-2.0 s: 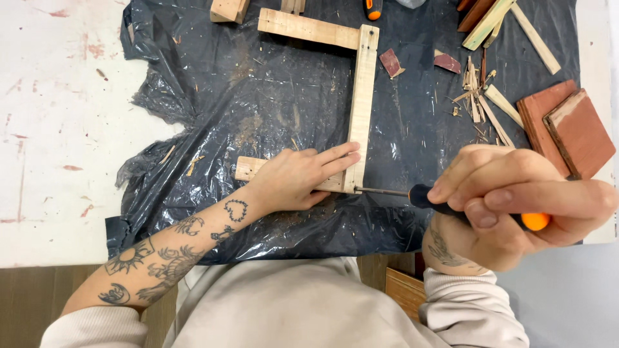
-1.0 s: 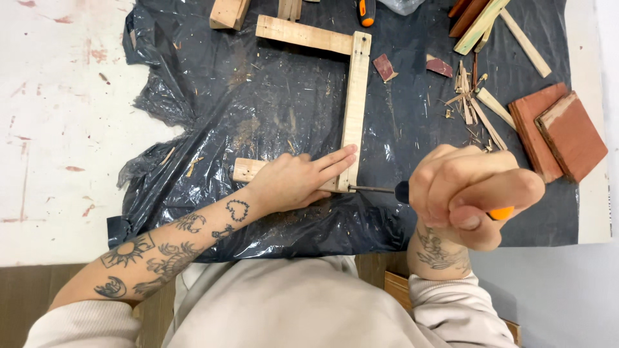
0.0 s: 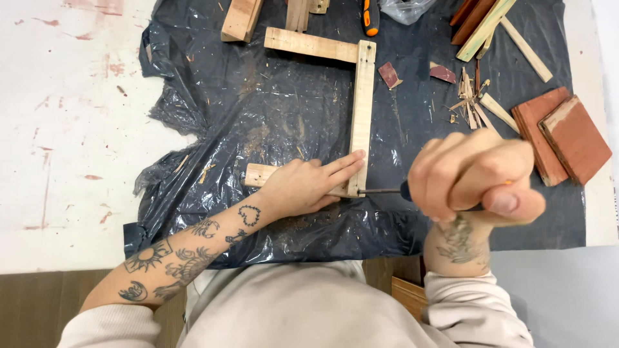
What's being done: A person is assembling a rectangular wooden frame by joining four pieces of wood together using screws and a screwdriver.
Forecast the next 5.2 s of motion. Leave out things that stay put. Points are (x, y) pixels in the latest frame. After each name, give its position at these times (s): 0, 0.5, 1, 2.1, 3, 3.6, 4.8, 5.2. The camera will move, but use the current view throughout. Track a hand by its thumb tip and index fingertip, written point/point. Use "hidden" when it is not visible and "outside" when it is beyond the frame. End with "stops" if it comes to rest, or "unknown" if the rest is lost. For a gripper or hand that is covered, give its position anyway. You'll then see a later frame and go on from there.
black and orange screwdriver: (406, 190) (415, 188) (407, 186) (412, 194) (392, 181) (389, 180) (401, 160) (389, 170)
small dark screw: (360, 191) (368, 185) (364, 185) (361, 185) (373, 176) (378, 176) (373, 177) (368, 177)
right hand: (489, 183)/(465, 197) (511, 222)/(494, 217) (479, 213)/(473, 213) (515, 193)/(480, 212) (586, 236)/(508, 207) (480, 221)/(447, 219) (515, 134)/(490, 151) (459, 181)/(458, 176)

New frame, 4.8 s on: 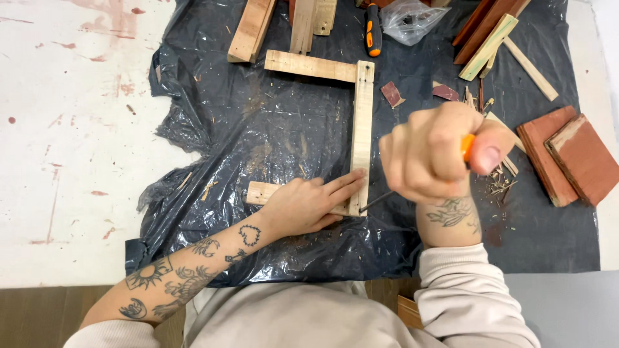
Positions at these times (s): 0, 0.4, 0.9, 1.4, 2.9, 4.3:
black and orange screwdriver: (389, 194) (377, 203) (388, 207) (393, 201) (399, 233) (402, 235)
right hand: (498, 176)/(478, 188) (444, 220)/(446, 211) (421, 213)/(444, 213) (426, 186)/(444, 201) (432, 246)/(450, 259) (507, 343)/(488, 325)

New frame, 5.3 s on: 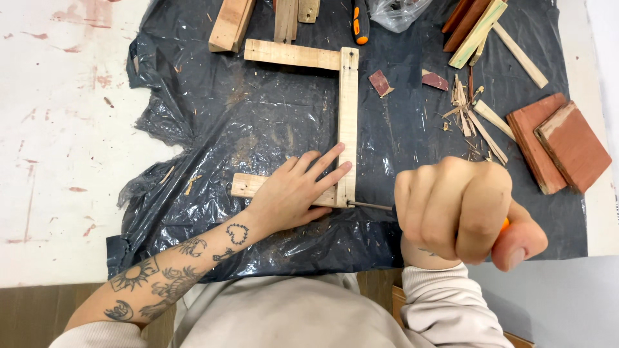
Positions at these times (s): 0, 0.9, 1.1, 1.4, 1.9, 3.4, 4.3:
black and orange screwdriver: (394, 210) (401, 208) (401, 207) (403, 207) (401, 210) (379, 214) (385, 212)
small dark screw: (349, 203) (349, 203) (349, 204) (350, 204) (350, 201) (339, 209) (337, 208)
right hand: (500, 261)/(475, 257) (510, 248)/(481, 249) (511, 247)/(483, 247) (514, 246)/(483, 247) (509, 263)/(482, 258) (473, 257)/(455, 250) (478, 212)/(450, 226)

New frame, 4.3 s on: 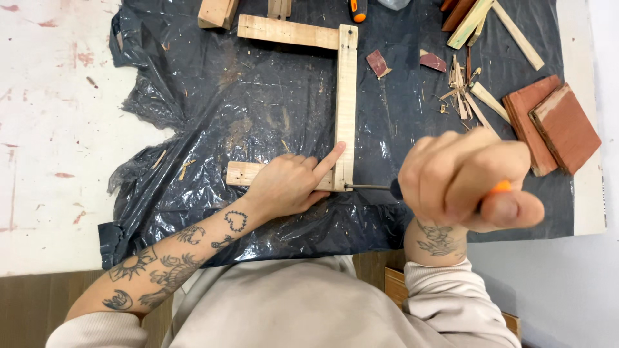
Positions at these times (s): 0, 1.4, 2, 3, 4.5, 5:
black and orange screwdriver: (397, 189) (385, 186) (381, 186) (387, 189) (353, 189) (382, 193)
small dark screw: (347, 186) (348, 184) (342, 182) (341, 182) (330, 186) (334, 187)
right hand: (495, 185)/(462, 201) (481, 210)/(459, 213) (469, 208)/(445, 218) (484, 187)/(450, 200) (439, 230)/(419, 224) (465, 203)/(439, 212)

